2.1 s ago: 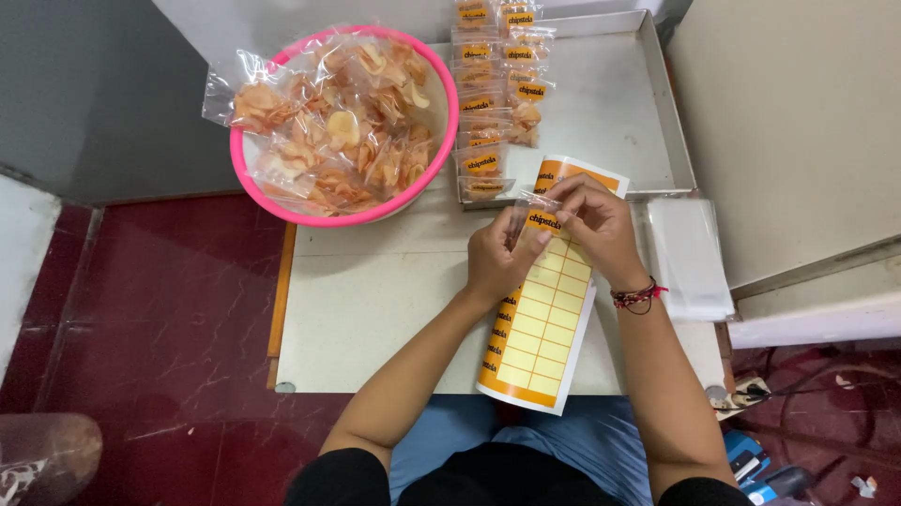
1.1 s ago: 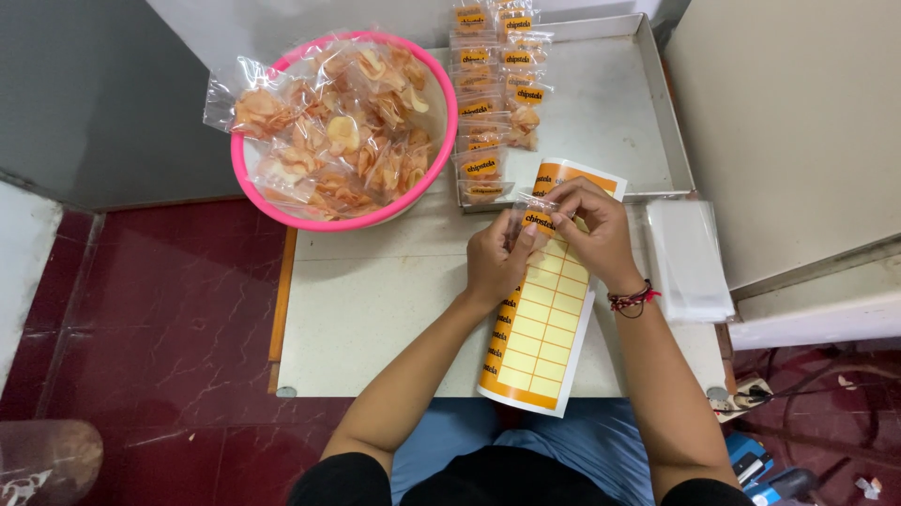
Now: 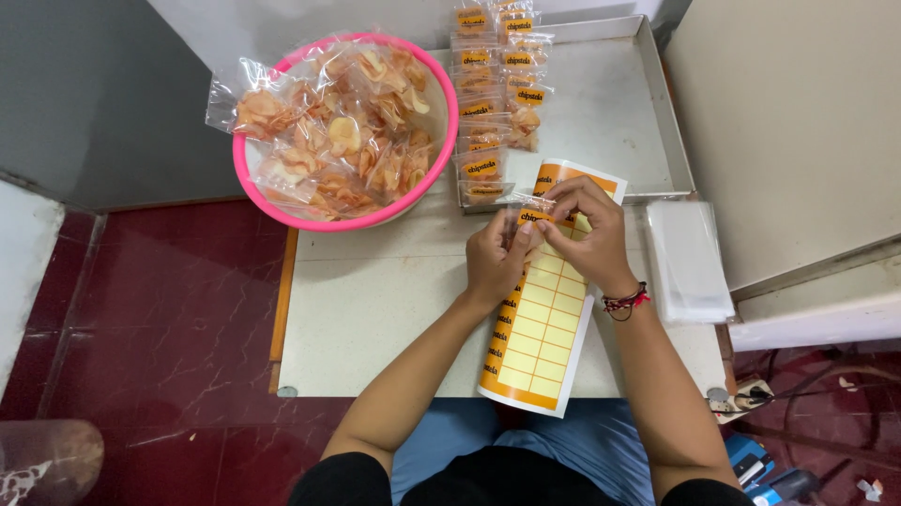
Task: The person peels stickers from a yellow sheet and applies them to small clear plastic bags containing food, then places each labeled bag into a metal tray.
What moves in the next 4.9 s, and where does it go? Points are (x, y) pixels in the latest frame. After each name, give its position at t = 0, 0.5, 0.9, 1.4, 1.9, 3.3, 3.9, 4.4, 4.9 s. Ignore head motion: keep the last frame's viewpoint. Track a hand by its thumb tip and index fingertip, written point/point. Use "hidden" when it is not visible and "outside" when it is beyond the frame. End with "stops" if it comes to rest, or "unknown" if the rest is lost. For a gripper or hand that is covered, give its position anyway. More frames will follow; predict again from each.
left hand: (527, 223)/(527, 233) (523, 219)/(526, 227) (518, 221)/(522, 229) (502, 216)/(515, 225) (504, 217)/(517, 228) (514, 223)/(523, 233) (534, 230)/(532, 232) (545, 240)/(533, 234) (547, 242)/(532, 237)
right hand: (538, 219)/(555, 222) (535, 216)/(555, 216) (536, 216)/(563, 209) (539, 218)/(556, 201) (540, 217)/(559, 201) (545, 214)/(566, 193) (540, 218)/(557, 202) (538, 221)/(551, 208) (532, 225)/(543, 215)

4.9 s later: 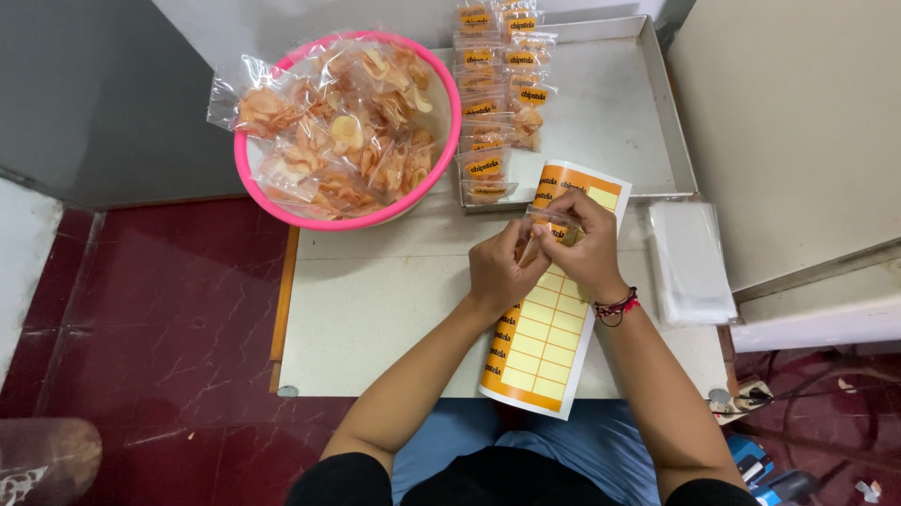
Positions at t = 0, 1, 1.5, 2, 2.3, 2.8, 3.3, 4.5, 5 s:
small labeled bag of chips: (550, 231) (535, 230) (533, 228) (539, 232) (537, 231) (535, 249) (541, 245) (538, 249) (544, 238)
left hand: (551, 243)/(535, 238) (534, 225)/(536, 234) (515, 216)/(526, 219) (537, 218)/(532, 233) (530, 215)/(529, 225) (532, 212)/(530, 218) (538, 219)/(533, 224) (531, 218)/(529, 224) (536, 217)/(535, 227)
right hand: (535, 226)/(546, 216) (543, 208)/(539, 207) (542, 207)/(543, 214) (550, 214)/(557, 230) (545, 215)/(553, 229) (538, 225)/(546, 234) (542, 218)/(545, 229) (542, 223)/(547, 232) (549, 215)/(557, 225)

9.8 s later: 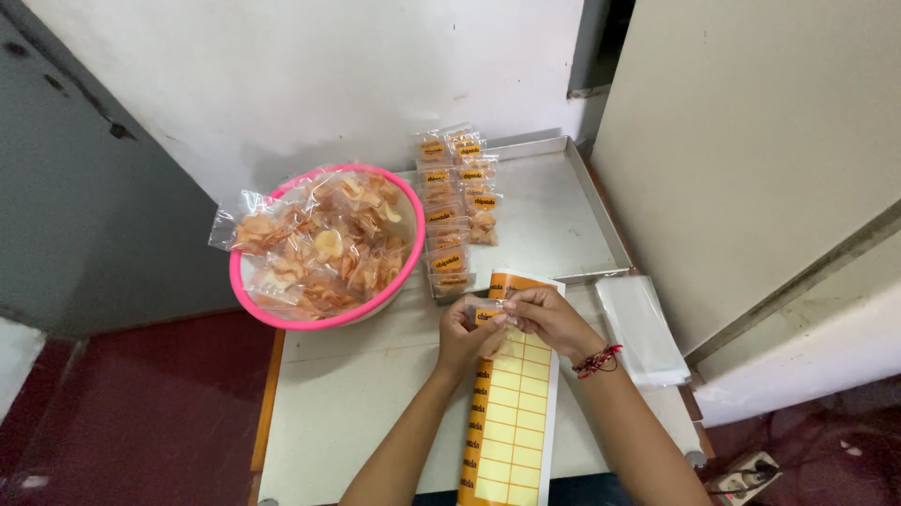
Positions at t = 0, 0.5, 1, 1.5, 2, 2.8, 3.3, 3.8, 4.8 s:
left hand: (508, 312)/(490, 311) (501, 308)/(488, 314) (496, 306)/(481, 321) (496, 307)/(485, 319) (491, 300)/(480, 323) (485, 299)/(487, 320) (473, 300)/(482, 320) (469, 294)/(481, 322) (491, 300)/(493, 303)

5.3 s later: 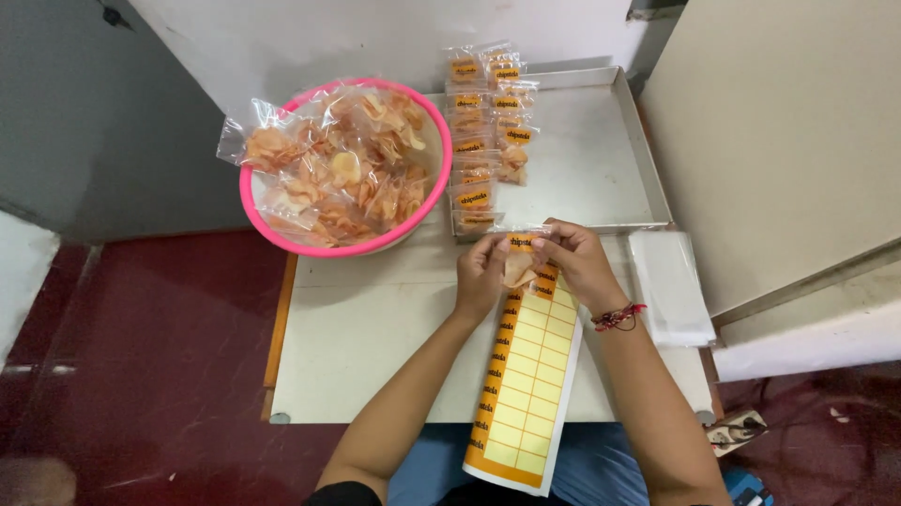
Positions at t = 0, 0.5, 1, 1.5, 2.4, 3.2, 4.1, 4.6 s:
small labeled bag of chips: (520, 256) (521, 255) (522, 256) (520, 252) (517, 157) stops
left hand: (506, 241)/(513, 244) (522, 246)/(521, 240) (504, 244)/(516, 239) (513, 245)/(515, 245) (486, 247)/(524, 240) (501, 239)/(528, 248) stops
right hand: (528, 245)/(529, 247) (533, 239)/(529, 240) (531, 239)/(529, 238) (528, 247)/(530, 234) (535, 152)/(537, 147) (534, 157)/(539, 155) (567, 73)/(538, 90) (566, 70)/(528, 80)

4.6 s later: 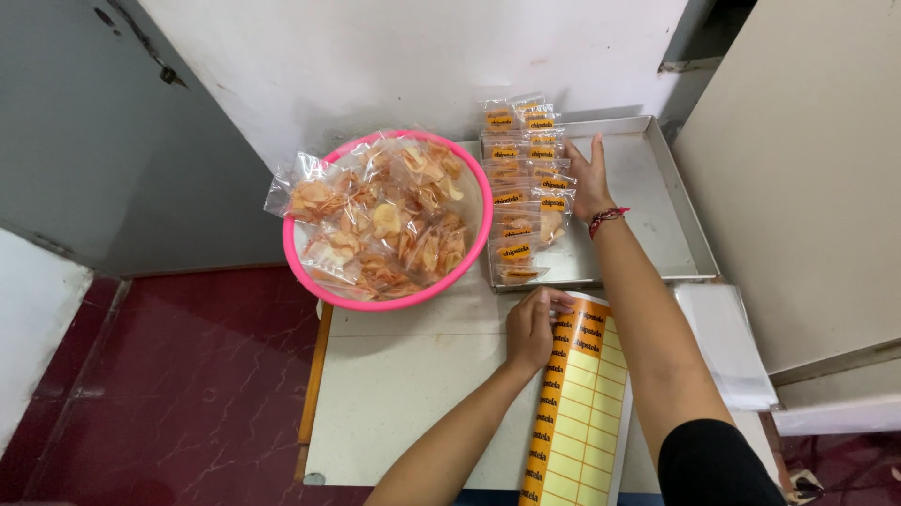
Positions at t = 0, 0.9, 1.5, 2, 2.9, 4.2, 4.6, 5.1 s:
small labeled bag of chips: (552, 214) (552, 205) (546, 192) (547, 192) (550, 195) stops
yellow sticker sheet: (577, 412) (583, 414) (580, 413) (580, 411) (583, 407) (579, 387) stops
right hand: (604, 128)/(561, 134) (548, 237)/(577, 158) (538, 221)/(563, 147) (581, 140)/(595, 140) (580, 140)/(571, 133) (573, 154)/(554, 127) (565, 150)/(550, 126) (552, 139)/(549, 126)

